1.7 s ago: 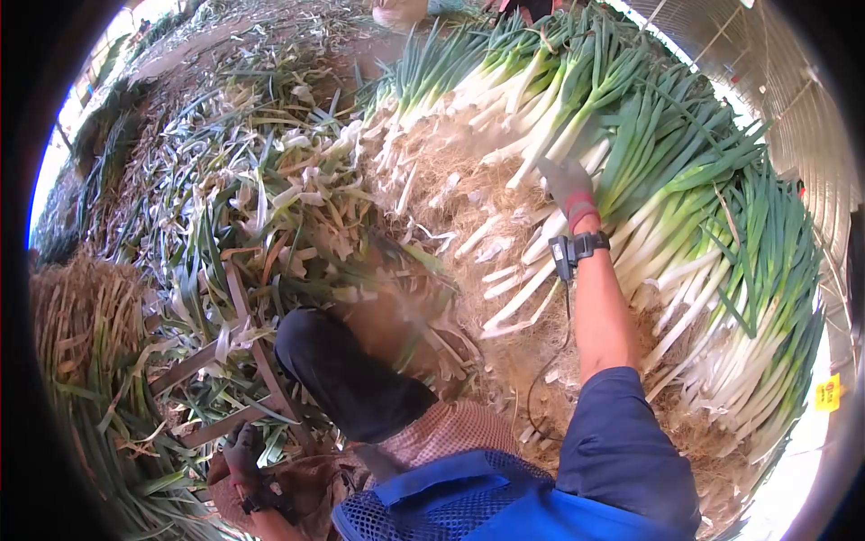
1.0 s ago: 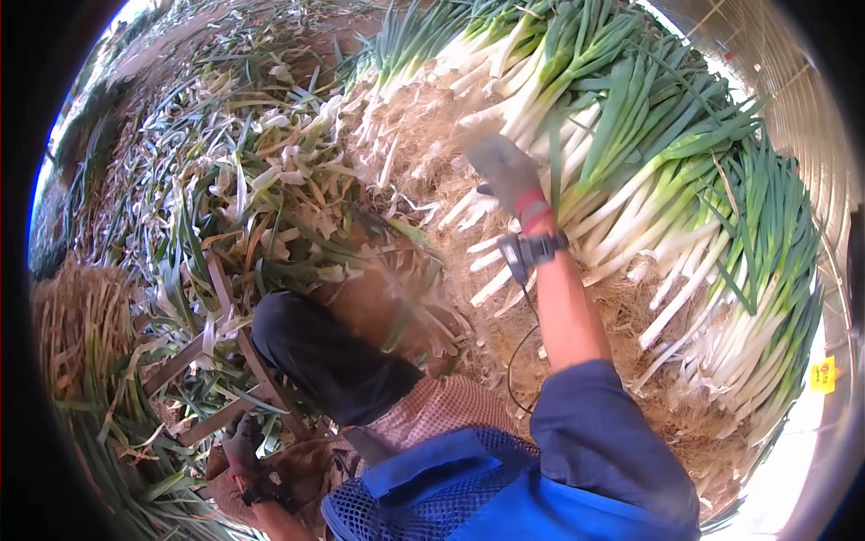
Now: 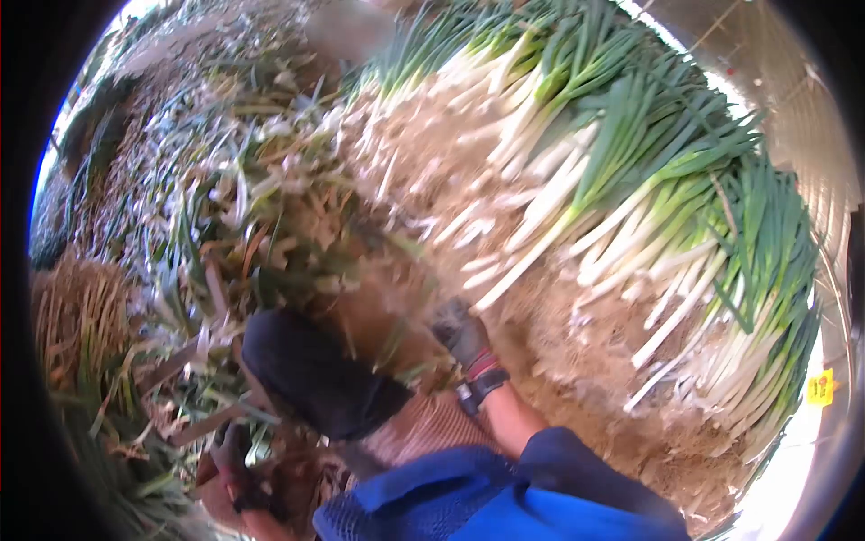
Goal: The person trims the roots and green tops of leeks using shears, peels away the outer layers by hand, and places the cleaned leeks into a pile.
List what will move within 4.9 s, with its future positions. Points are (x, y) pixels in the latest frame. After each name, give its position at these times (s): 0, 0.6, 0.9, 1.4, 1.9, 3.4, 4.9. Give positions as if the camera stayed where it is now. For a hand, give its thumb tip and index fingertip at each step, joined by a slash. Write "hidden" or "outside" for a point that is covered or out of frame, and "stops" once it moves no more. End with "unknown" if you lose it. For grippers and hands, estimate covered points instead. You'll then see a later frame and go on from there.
left hand: (230, 427)/(230, 422) (241, 423)/(242, 416) (245, 424)/(245, 417) (247, 419)/(249, 415) (194, 380)/(187, 370) (495, 124)/(491, 132) (130, 340)/(135, 355)
right hand: (453, 302)/(444, 304) (504, 224)/(494, 224) (494, 243)/(486, 244) (518, 222)/(510, 224) (595, 142)/(624, 148) (611, 113)/(638, 116) (361, 515)/(368, 515)

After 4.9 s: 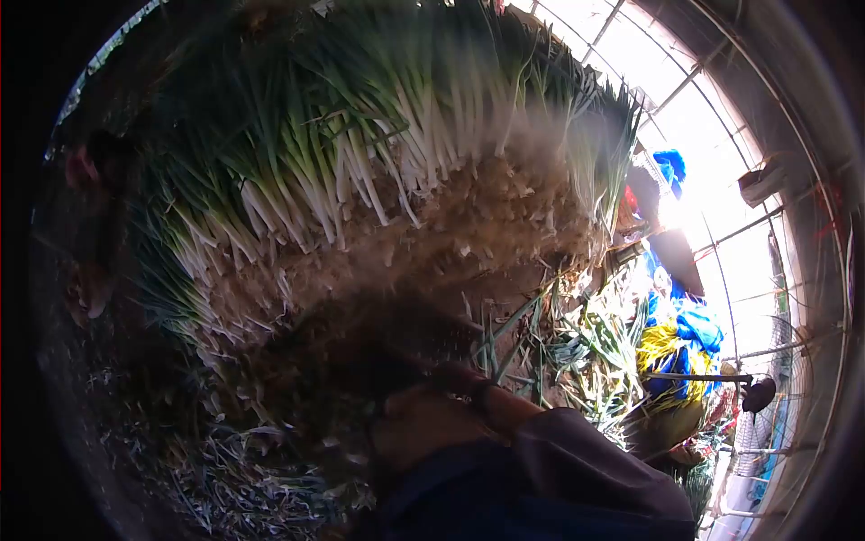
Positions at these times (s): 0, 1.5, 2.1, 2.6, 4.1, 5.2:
left hand: (344, 469)/(351, 470) (422, 513)/(427, 506) (448, 500)/(452, 496) (445, 472)/(446, 468) (397, 477)/(399, 478) (398, 478)/(401, 477)
right hand: (430, 384)/(436, 381) (350, 372)/(356, 369) (334, 422)/(334, 419) (310, 407)/(313, 396) (311, 451)/(309, 464) (261, 469)/(257, 468)

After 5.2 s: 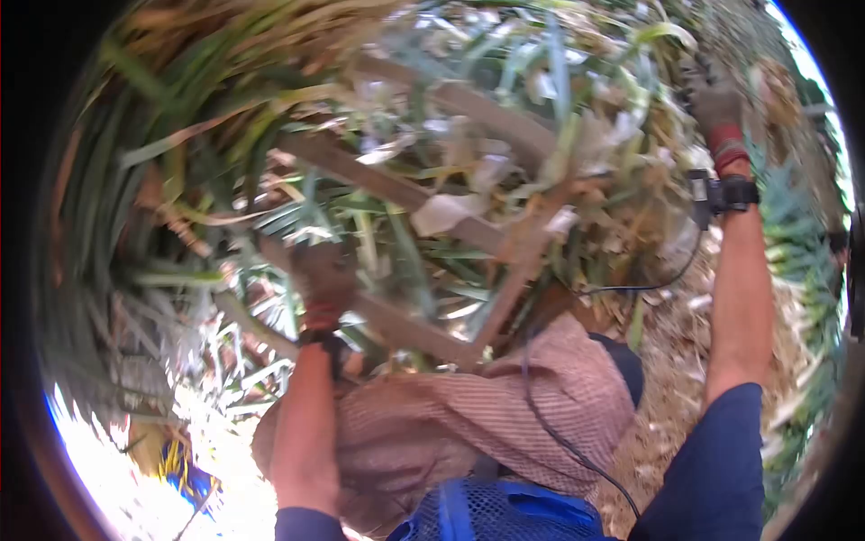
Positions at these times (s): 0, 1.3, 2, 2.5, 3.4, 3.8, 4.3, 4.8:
metal trimming tool with dark handle: hidden (637, 265) hidden hidden (443, 389) (432, 381) (435, 383) (445, 408)
bunch of unpeeled leeks: (176, 135) (176, 135) (176, 135) (176, 135) (162, 170) (165, 168) (170, 175) (170, 181)
left hand: (351, 252)/(345, 255) (358, 258)/(351, 258) (415, 486)/(399, 437) (178, 510)/(150, 493) unknown
right hand: (669, 73)/(667, 68) (628, 278)/(629, 272) unknown

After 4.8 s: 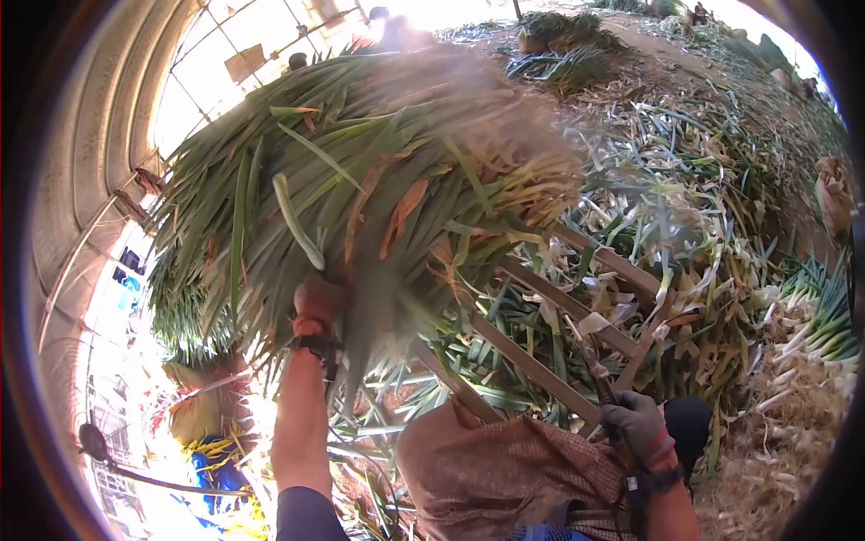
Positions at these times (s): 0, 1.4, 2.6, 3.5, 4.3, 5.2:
metal trimming tool with dark handle: (600, 379) (617, 388) (613, 379) (617, 452) (626, 462) (659, 429)
bunch of unpeeled leeks: (406, 250) (460, 324) (504, 307) (553, 372) stops
thin leek: hidden hidden hidden (654, 394) (608, 405) (620, 399)
left hand: (350, 278)/(320, 281) (474, 450)/(468, 446) (461, 299)/(457, 279) (633, 412)/(623, 400) (591, 418)/(592, 404) (613, 419)/(603, 412)
right hand: (608, 408)/(603, 411) (619, 416)/(612, 418) (617, 406)/(611, 409) (621, 485)/(630, 465) (614, 493)/(636, 453) (650, 455)/(660, 422)

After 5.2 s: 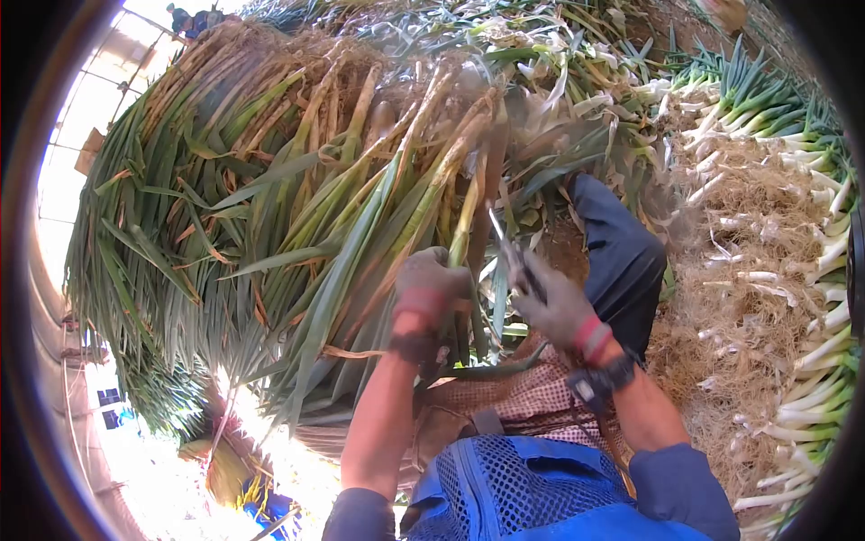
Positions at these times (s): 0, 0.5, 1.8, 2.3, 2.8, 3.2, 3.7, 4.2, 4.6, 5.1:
metal trimming tool with dark handle: (518, 262) (507, 305) (497, 354) (496, 355) (514, 268) (503, 261) (480, 261) (490, 198) (493, 155) (500, 216)
thin leek: (458, 248) (455, 256) (443, 291) (441, 300) (234, 449) hidden hidden hidden hidden hidden
thick leek: (422, 216) (422, 216) (422, 216) (422, 216) (422, 216) (422, 216) (431, 210) (433, 209) (436, 203) (453, 221)
left hand: (460, 272)/(450, 269) (452, 284)/(445, 276) (446, 319)/(449, 300) (447, 327)/(449, 307) (140, 430)/(140, 409) (140, 428)/(130, 414) (439, 223)/(436, 217) (438, 221)/(422, 204) (446, 230)/(418, 206) (465, 243)/(442, 238)
right hand: (517, 298)/(519, 254) (508, 343)/(508, 293) (511, 404)/(512, 344) (511, 397)/(511, 339) (514, 305)/(522, 259) (508, 304)/(513, 254) (481, 303)/(492, 250) (484, 230)/(499, 196) (494, 171)/(511, 146) (505, 255)/(513, 210)

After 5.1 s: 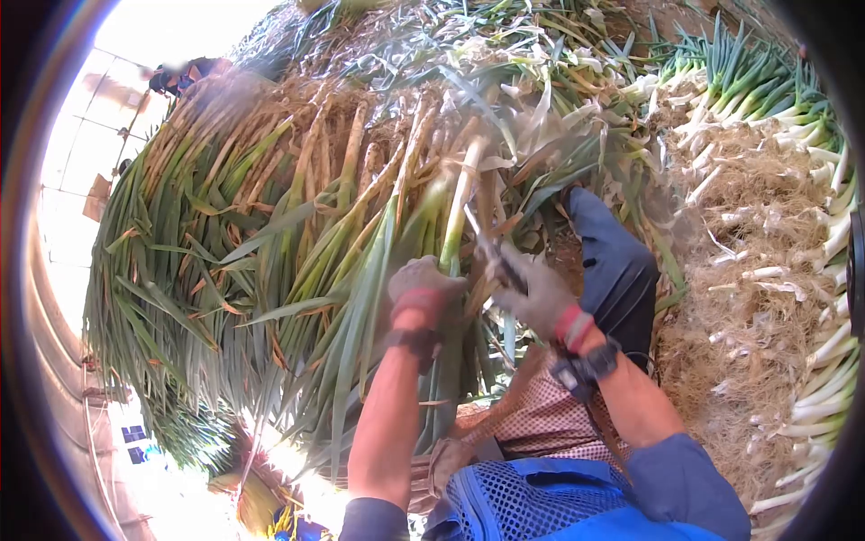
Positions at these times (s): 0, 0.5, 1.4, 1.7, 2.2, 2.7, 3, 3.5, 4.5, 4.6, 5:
metal trimming tool with dark handle: (491, 253) (536, 269) (448, 298) (453, 300) (470, 198) (490, 208) (496, 223) (493, 211) (487, 296) (481, 303) (466, 252)
thick leek: (450, 257) (539, 323) (507, 323) stops
slender leek: hidden (423, 269) (422, 245) (423, 247) (421, 256) (434, 265) (454, 287) (465, 300) (508, 295) stops
leek with yellowish skin: hidden hidden hidden hidden hidden hidden hidden (438, 247) (438, 247) (438, 247) (422, 216)
left hand: (460, 281)/(439, 278) (547, 344)/(525, 337) (419, 261)/(405, 254) (429, 261)/(407, 266) (433, 262)/(407, 274) (438, 271)/(416, 279) (455, 298)/(437, 288) (470, 308)/(453, 308) (425, 255)/(420, 259) (421, 247)/(421, 252) (395, 207)/(408, 211)
right hand: (498, 292)/(504, 244) (533, 316)/(544, 269) (457, 328)/(464, 280) (461, 330)/(466, 284) (467, 216)/(478, 188) (486, 223)/(497, 192) (492, 246)/(504, 211) (493, 244)/(503, 203) (494, 332)/(494, 281) (489, 334)/(489, 284) (470, 282)/(473, 240)

